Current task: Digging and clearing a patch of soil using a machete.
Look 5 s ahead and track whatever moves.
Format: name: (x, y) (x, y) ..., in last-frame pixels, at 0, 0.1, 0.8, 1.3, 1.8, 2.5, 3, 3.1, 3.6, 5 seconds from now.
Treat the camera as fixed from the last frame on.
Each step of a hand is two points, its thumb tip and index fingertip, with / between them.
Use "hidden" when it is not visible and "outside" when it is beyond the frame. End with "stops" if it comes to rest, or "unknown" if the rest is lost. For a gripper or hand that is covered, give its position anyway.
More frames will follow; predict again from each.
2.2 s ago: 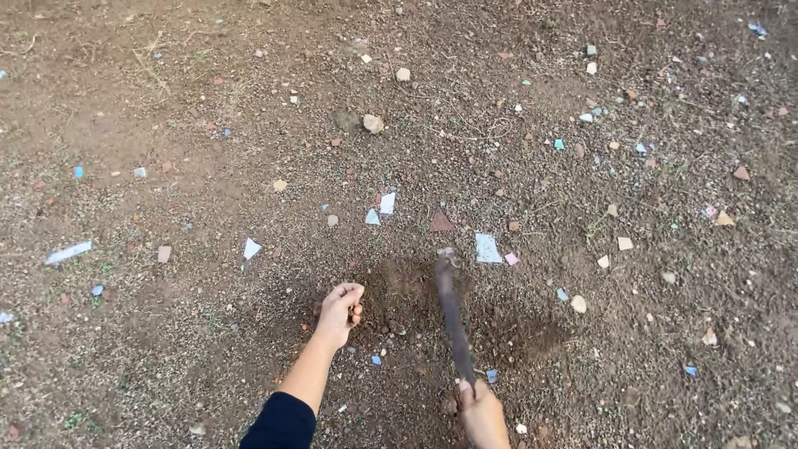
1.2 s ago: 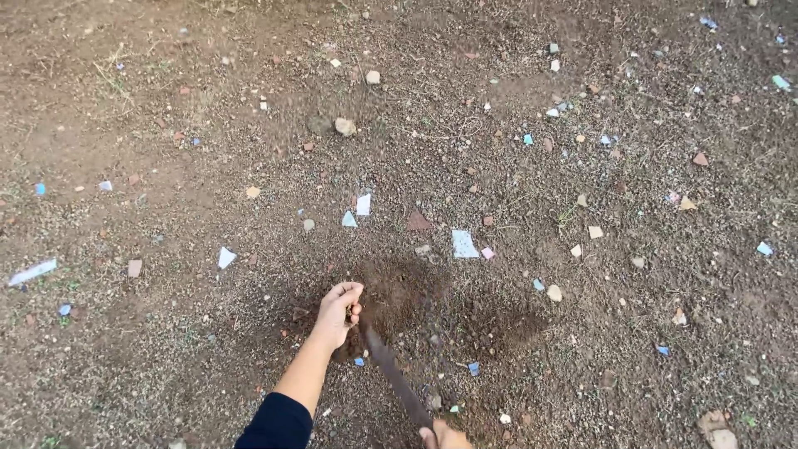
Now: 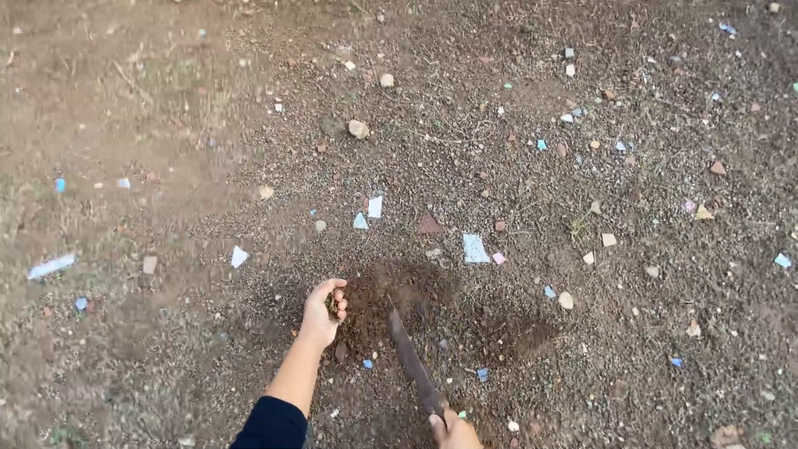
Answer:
machete with a long dark blade: (420, 377) (438, 359) (395, 346) (398, 346) (395, 352) (416, 327) (414, 327) (421, 320) (428, 318) (428, 305)
small bunch of weeds and roots: (332, 304) (334, 303) (328, 305) (314, 301) (306, 300) (340, 281) (327, 289) (325, 286) (318, 291) (359, 249)
left hand: (332, 279)/(342, 282) (333, 279)/(342, 282) (333, 284)/(334, 285) (313, 280)/(316, 281) (321, 296)/(310, 296) (335, 264)/(335, 265) (325, 270)/(328, 263) (323, 271)/(327, 264) (317, 267)/(319, 267) (369, 250)/(361, 243)
right hand: (438, 409)/(443, 408) (444, 399)/(447, 403) (413, 372)/(422, 378) (418, 378)/(427, 387) (413, 383)/(419, 386) (427, 342)/(432, 354) (424, 342)/(432, 349) (427, 338)/(435, 346) (425, 337)/(433, 347) (432, 334)/(436, 344)

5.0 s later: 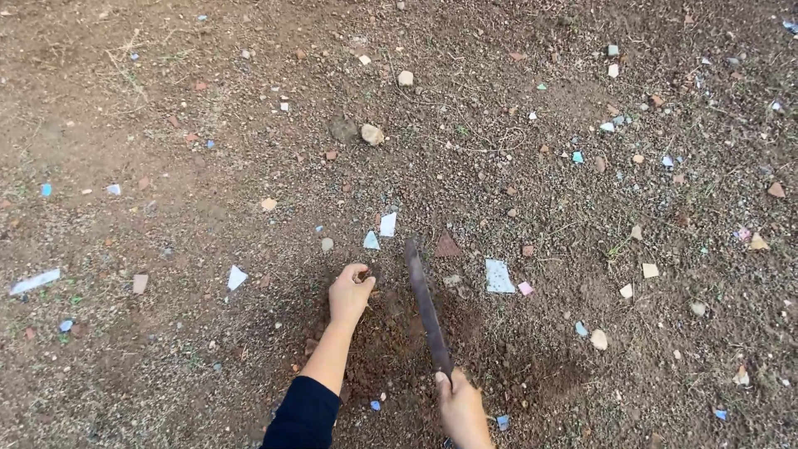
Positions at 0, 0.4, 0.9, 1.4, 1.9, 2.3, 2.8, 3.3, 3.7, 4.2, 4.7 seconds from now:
machete with a long dark blade: (436, 342) (431, 341) (426, 343) (461, 339) (474, 337) (479, 338) (464, 348) (469, 344) (475, 341) (478, 336) (468, 345)
small bunch of weeds and roots: (363, 276) (365, 270) (366, 269) (378, 285) (379, 311) (376, 319) (379, 321) (379, 321) (378, 323) (374, 321) (371, 323)
left hand: (374, 278)/(365, 269) (370, 272)/(364, 266) (365, 272)/(361, 274) (379, 263)/(379, 267) (385, 293)/(389, 286) (381, 296)/(387, 291) (383, 294)/(390, 294) (384, 294)/(392, 296) (384, 295)/(390, 296) (379, 295)/(384, 295) (377, 295)/(382, 296)
right hand: (440, 376)/(445, 385) (435, 377)/(439, 389) (431, 380)/(434, 387) (462, 371)/(461, 381) (472, 364)/(474, 376) (473, 360)/(475, 373) (469, 363)/(473, 371) (474, 363)/(478, 372) (477, 362)/(481, 375) (474, 352)/(477, 365) (475, 358)/(479, 372)

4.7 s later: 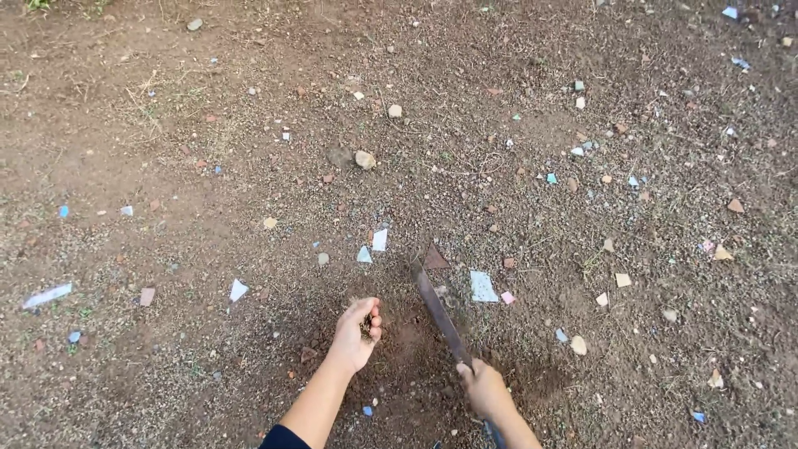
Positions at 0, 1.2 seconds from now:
machete with a long dark blade: (458, 349) (475, 336)
right hand: (465, 361)/(469, 375) (480, 353)/(486, 365)

